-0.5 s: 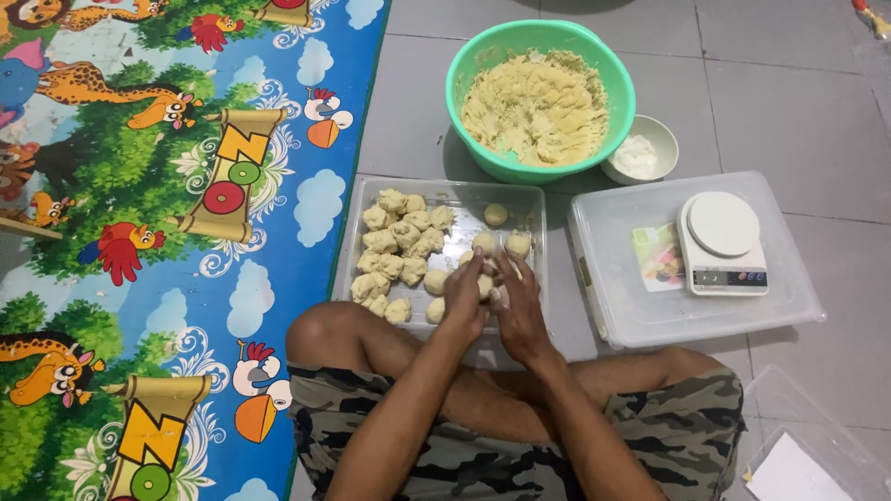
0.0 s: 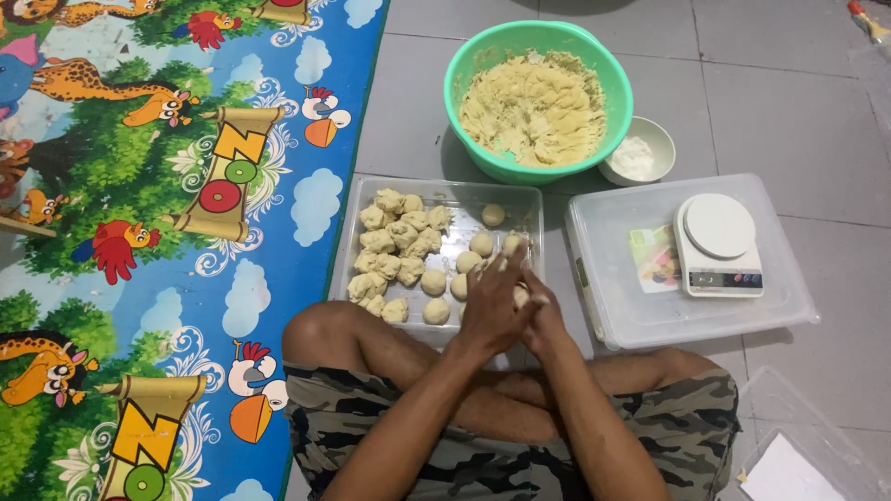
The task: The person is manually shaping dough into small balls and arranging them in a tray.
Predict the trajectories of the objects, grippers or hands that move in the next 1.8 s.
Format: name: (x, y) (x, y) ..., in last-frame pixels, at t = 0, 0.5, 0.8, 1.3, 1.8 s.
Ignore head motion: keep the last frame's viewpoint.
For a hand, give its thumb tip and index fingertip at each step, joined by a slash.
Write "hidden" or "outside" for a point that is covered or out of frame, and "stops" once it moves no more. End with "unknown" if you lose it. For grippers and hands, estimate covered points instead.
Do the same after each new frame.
small dough ball: (521, 296) (488, 289) (502, 295) (525, 305) (509, 310)
left hand: (547, 297)/(523, 244) (469, 247)/(498, 269) (511, 265)/(505, 290) (507, 263)/(505, 259) (502, 252)/(500, 290)
right hand: (531, 265)/(511, 270) (485, 307)/(502, 248) (538, 268)/(503, 262) (534, 260)/(527, 294) (520, 275)/(514, 250)

